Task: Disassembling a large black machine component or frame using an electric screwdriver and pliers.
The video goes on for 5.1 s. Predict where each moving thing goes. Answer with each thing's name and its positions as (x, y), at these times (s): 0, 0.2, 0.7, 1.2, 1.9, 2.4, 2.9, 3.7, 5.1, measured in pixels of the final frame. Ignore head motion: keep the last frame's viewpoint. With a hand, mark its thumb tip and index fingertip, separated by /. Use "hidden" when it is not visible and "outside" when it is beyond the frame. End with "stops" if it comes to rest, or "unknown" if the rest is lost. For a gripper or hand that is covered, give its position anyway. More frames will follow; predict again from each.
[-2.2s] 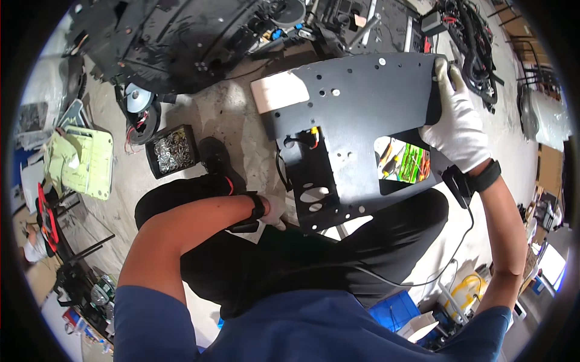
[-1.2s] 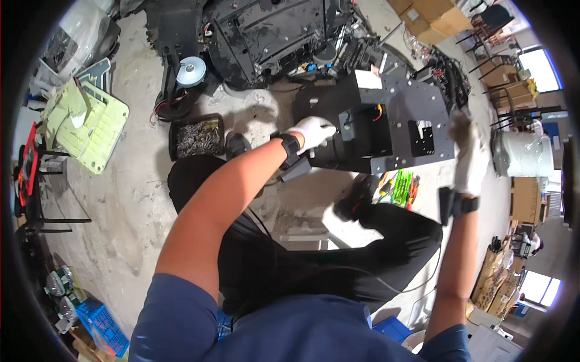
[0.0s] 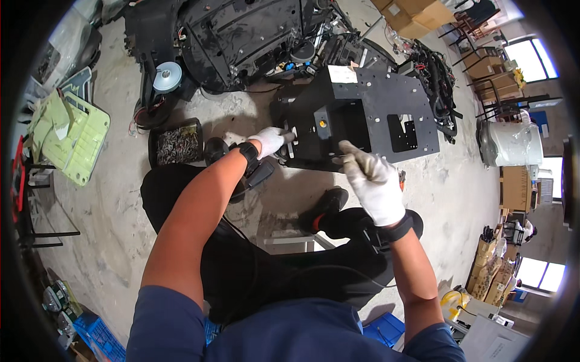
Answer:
teal-handled cutting pliers: (373, 191) (373, 191) (373, 191) (373, 191) (373, 191) (373, 191) (373, 191) (373, 191) (404, 204)
black cable with yellow connector: (283, 154) (282, 152) (276, 144) (274, 151) (304, 167) (300, 170) (265, 137) hidden hidden
left hand: (297, 137)/(291, 138) (281, 143)/(273, 144) (272, 127)/(263, 119) (267, 138)/(260, 133) (309, 171)/(299, 162) (313, 172)/(292, 160) (301, 166)/(288, 160) (300, 168)/(301, 166) (296, 171)/(298, 161)
right hand: (351, 161)/(348, 155) (333, 167)/(332, 160) (306, 194)/(307, 192) (308, 153)/(293, 158) (288, 178)/(289, 179) (289, 183)/(289, 184) (379, 209)/(375, 206) (367, 200)/(380, 196) (398, 204)/(400, 198)

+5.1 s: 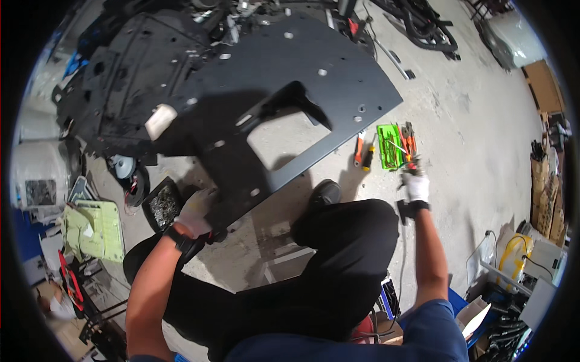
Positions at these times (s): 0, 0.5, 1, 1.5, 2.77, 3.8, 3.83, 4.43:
teal-handled cutting pliers: (410, 170) (302, 312) (160, 257) (231, 262) (262, 219) (256, 213) (259, 212) (270, 217)
left hand: (227, 212)/(229, 197) (183, 252)/(180, 225) (169, 247)/(168, 231) (202, 203)/(206, 190) (238, 196)/(235, 188) (236, 194)/(239, 192) (236, 194)/(238, 192) (241, 189)/(238, 181)
right hand: (403, 173)/(404, 163) (370, 305)/(342, 267) (170, 269)/(166, 213) (261, 278)/(246, 249) (281, 244)/(278, 233) (268, 220)/(270, 221) (269, 221)/(272, 220) (286, 230)/(279, 219)

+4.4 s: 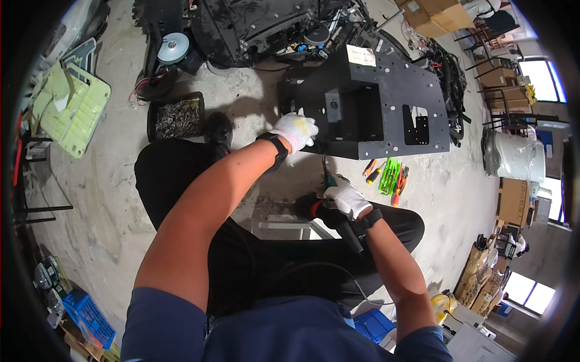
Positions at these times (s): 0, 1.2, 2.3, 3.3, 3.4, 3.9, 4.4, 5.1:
teal-handled cutting pliers: (327, 177) (324, 175) (319, 185) (323, 169) (321, 168) (321, 167) (322, 167) (306, 177)
black cable with yellow connector: (306, 149) hidden (298, 116) (304, 118) (304, 118) (302, 117) (295, 118) (271, 116)
left hand: (311, 143)/(309, 136) (302, 128)/(300, 118) (315, 185)/(317, 185) (311, 137)/(304, 142) (310, 138)/(302, 141) (315, 141)/(307, 142) (308, 142)/(303, 143) (286, 122)/(282, 127)
right hand: (325, 196)/(320, 185) (324, 192)/(327, 168) (323, 206)/(308, 179) (317, 180)/(310, 177) (316, 181)/(308, 179) (314, 174)/(312, 176) (313, 173)/(314, 175) (301, 192)/(295, 189)

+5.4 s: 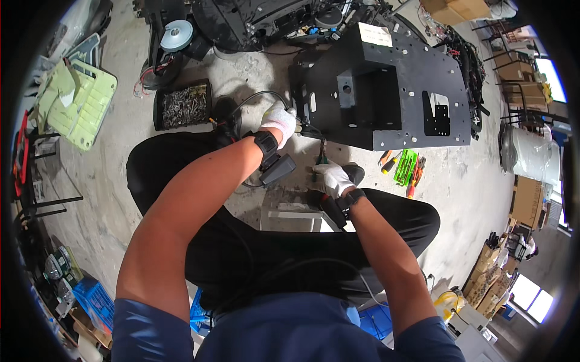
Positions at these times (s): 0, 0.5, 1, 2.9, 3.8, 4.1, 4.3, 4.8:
teal-handled cutting pliers: (322, 158) (323, 154) (326, 151) (325, 151) (326, 152) (327, 151) (326, 151) (310, 162)
black cable with yellow connector: (282, 101) (282, 103) (283, 103) (321, 98) (294, 115) (293, 108) (292, 111) (279, 105)
left hand: (291, 109)/(286, 109) (292, 110)/(284, 110) (290, 111)/(285, 109) (333, 139)/(327, 139) (315, 122)/(311, 128) (317, 123)/(311, 128) (315, 124)/(309, 130) (293, 116)/(290, 119)
right hand: (313, 171)/(308, 169) (316, 154)/(313, 153) (318, 156)/(315, 158) (316, 155)/(313, 157) (317, 157)/(316, 161) (319, 154)/(314, 161) (319, 153)/(316, 160) (308, 166)/(310, 169)

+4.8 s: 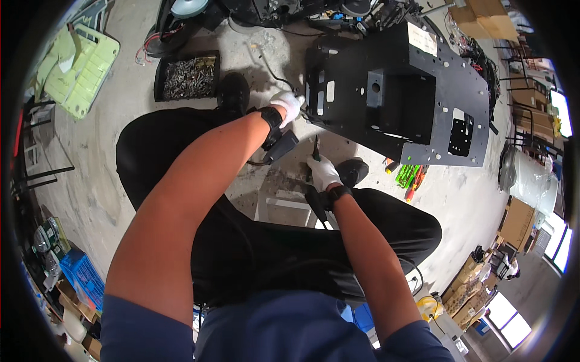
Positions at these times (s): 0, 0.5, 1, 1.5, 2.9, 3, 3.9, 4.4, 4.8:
teal-handled cutting pliers: (315, 151) (321, 141) (320, 139) (322, 136) (312, 154) (312, 154) (319, 166) (485, 248) (394, 201)
black cable with yellow connector: (290, 87) (288, 87) (285, 90) (281, 88) (271, 58) (274, 59) (301, 44) (359, 10) outside
left hand: (303, 100)/(298, 103) (298, 95)/(292, 100) (296, 95)/(286, 101) (293, 94)/(279, 103) (279, 61)/(270, 63) (280, 63)/(271, 67) outside/(317, 0) unknown
right hand: (312, 156)/(313, 158) (313, 144)/(309, 151) (315, 138)/(316, 149) (314, 136)/(312, 147) (306, 161)/(310, 168) (305, 161)/(309, 168) (319, 179)/(324, 175) (471, 239)/(461, 228) (389, 199)/(385, 198)

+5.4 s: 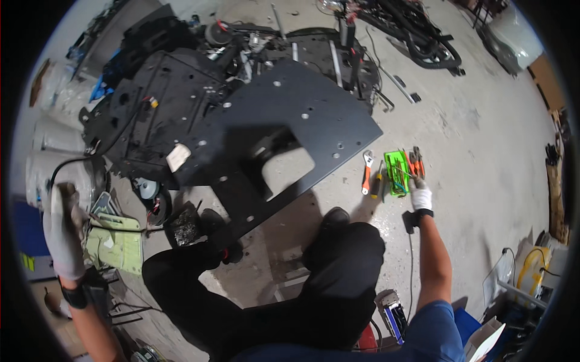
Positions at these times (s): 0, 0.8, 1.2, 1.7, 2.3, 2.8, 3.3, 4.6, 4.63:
large black metal frame: (272, 140) (272, 140) (272, 140) (272, 140) (279, 143) (285, 149) (257, 107) (240, 100) (238, 100)
black cable with yellow connector: (68, 176) (522, 280) (491, 249) (477, 28) hidden hidden hidden hidden hidden
right hand: (409, 180)/(411, 176) (494, 339)/(445, 264) (497, 270)/(481, 265) (496, 54)/(496, 69) (372, 99)/(382, 88) (334, 119)/(353, 111) (269, 61)/(301, 40) (271, 57)/(287, 17) (271, 58)/(287, 17)

